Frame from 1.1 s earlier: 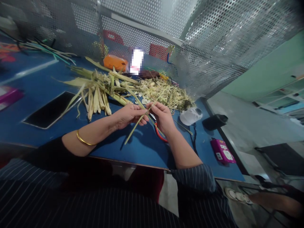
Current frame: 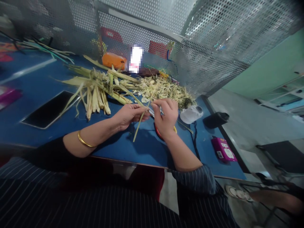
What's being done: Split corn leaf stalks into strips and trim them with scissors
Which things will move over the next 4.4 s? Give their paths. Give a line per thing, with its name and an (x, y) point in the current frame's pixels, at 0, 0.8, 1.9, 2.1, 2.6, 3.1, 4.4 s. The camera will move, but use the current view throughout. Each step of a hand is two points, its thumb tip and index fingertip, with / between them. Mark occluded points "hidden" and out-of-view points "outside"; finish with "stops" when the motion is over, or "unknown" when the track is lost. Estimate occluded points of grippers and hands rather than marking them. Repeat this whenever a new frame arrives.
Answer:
interwoven thin corn leaf strips: (145, 110) (141, 103) (138, 102) (138, 104) (141, 105) (148, 110) (141, 106)
left hand: (148, 108)/(148, 110) (143, 105)/(143, 101) (144, 104)/(143, 104) (142, 102)/(141, 103) (146, 105)/(146, 104) (148, 103)/(151, 108) (144, 104)/(145, 107)
right hand: (154, 104)/(152, 107) (140, 114)/(142, 122) (144, 115)/(146, 122) (144, 113)/(144, 119) (152, 104)/(151, 105) (160, 100)/(156, 105) (155, 103)/(152, 101)

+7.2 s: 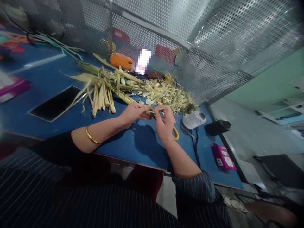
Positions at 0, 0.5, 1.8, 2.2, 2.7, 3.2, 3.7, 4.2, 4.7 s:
interwoven thin corn leaf strips: (152, 111) (152, 113) (152, 113) (148, 107) (145, 106) (148, 108) (149, 109) (151, 116) (152, 120)
left hand: (154, 106)/(153, 112) (152, 111)/(154, 111) (155, 119)/(154, 117) (150, 106)/(148, 107) (149, 106)/(148, 105) (151, 111)/(149, 110) (149, 109)/(149, 106) (148, 117)/(152, 119) (149, 123)/(146, 126)
right hand: (157, 110)/(155, 111) (155, 110)/(155, 114) (155, 110)/(156, 116) (154, 112)/(153, 110) (150, 111)/(147, 115) (156, 110)/(155, 112) (153, 114)/(155, 119) (153, 111)/(153, 113) (150, 114)/(154, 118)

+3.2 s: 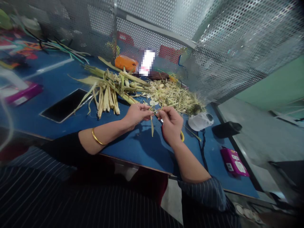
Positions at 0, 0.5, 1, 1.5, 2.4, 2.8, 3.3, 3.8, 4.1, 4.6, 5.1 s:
interwoven thin corn leaf strips: (152, 110) (153, 110) (155, 117) (156, 121) (157, 125) (152, 119) (150, 112) (147, 105) (148, 107) (152, 109) (150, 109)
left hand: (155, 112)/(153, 111) (153, 111)/(152, 107) (152, 118)/(156, 120) (153, 124)/(149, 127) (161, 131)/(156, 134) (159, 118)/(156, 121) (154, 110)/(154, 110) (152, 103)/(152, 104) (155, 107)/(154, 106) (156, 110)/(156, 111) (156, 110)/(156, 109)
right hand: (160, 111)/(159, 113) (157, 115)/(159, 120) (157, 112)/(157, 115) (154, 115)/(158, 119) (166, 105)/(165, 112) (162, 112)/(161, 114) (172, 107)/(170, 105) (145, 121)/(146, 129) (145, 118)/(145, 125) (146, 118)/(147, 126) (164, 109)/(162, 111)

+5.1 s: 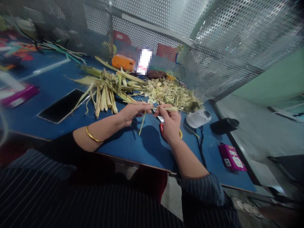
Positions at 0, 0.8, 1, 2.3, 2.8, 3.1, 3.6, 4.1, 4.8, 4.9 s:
interwoven thin corn leaf strips: (147, 107) (151, 112) (152, 117) (155, 123) (152, 128) (151, 118) (150, 111) (148, 107) (154, 121) (155, 121)
left hand: (153, 108)/(153, 108) (153, 106)/(152, 115) (158, 114)/(149, 121) (159, 121)/(151, 129) (156, 127)/(154, 132) (156, 113)/(154, 119) (155, 109)/(148, 116) (152, 102)/(151, 109) (157, 120)/(156, 124) (157, 121)/(156, 124)
right hand: (161, 107)/(159, 109) (170, 102)/(162, 107) (159, 108)/(156, 112) (153, 113)/(154, 117) (156, 111)/(158, 117) (167, 107)/(162, 106) (156, 116)/(149, 119) (171, 107)/(160, 117) (158, 111)/(158, 117) (158, 111)/(158, 116)

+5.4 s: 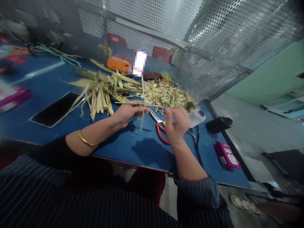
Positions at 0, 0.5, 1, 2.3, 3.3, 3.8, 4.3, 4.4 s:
interwoven thin corn leaf strips: (144, 105) (145, 109) (145, 106) (143, 109) (158, 104) (144, 109) (149, 127) (149, 129)
left hand: (148, 108)/(146, 104) (149, 111)/(147, 108) (147, 110)/(146, 104) (149, 108)/(147, 110) (140, 96)/(147, 103) (149, 109)/(148, 110) (153, 127)/(150, 132) (154, 129)/(150, 134)
right hand: (166, 109)/(162, 114) (145, 118)/(146, 127) (151, 114)/(149, 121) (151, 115)/(150, 119) (158, 109)/(158, 116) (147, 117)/(148, 122) (150, 114)/(151, 117) (150, 114)/(152, 118)

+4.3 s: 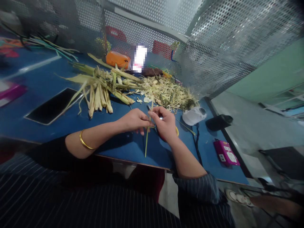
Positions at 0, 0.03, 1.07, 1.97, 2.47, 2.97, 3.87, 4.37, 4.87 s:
interwoven thin corn leaf strips: (149, 125) (149, 127) (145, 112) (149, 115) (144, 110) (150, 113) (144, 109) (148, 111) (148, 111)
left hand: (154, 125)/(151, 130) (154, 127)/(151, 132) (148, 113)/(150, 112) (152, 116)/(153, 112) (147, 111)/(146, 110) (152, 119)/(151, 121) (149, 109)/(145, 107) (149, 111)/(149, 113) (147, 112)/(147, 113)
right hand: (150, 112)/(152, 114) (150, 112)/(153, 116) (146, 119)/(145, 121) (152, 111)/(152, 113) (147, 117)/(142, 117) (153, 110)/(156, 116) (153, 109)/(149, 111) (155, 110)/(155, 116) (151, 118)/(151, 123)

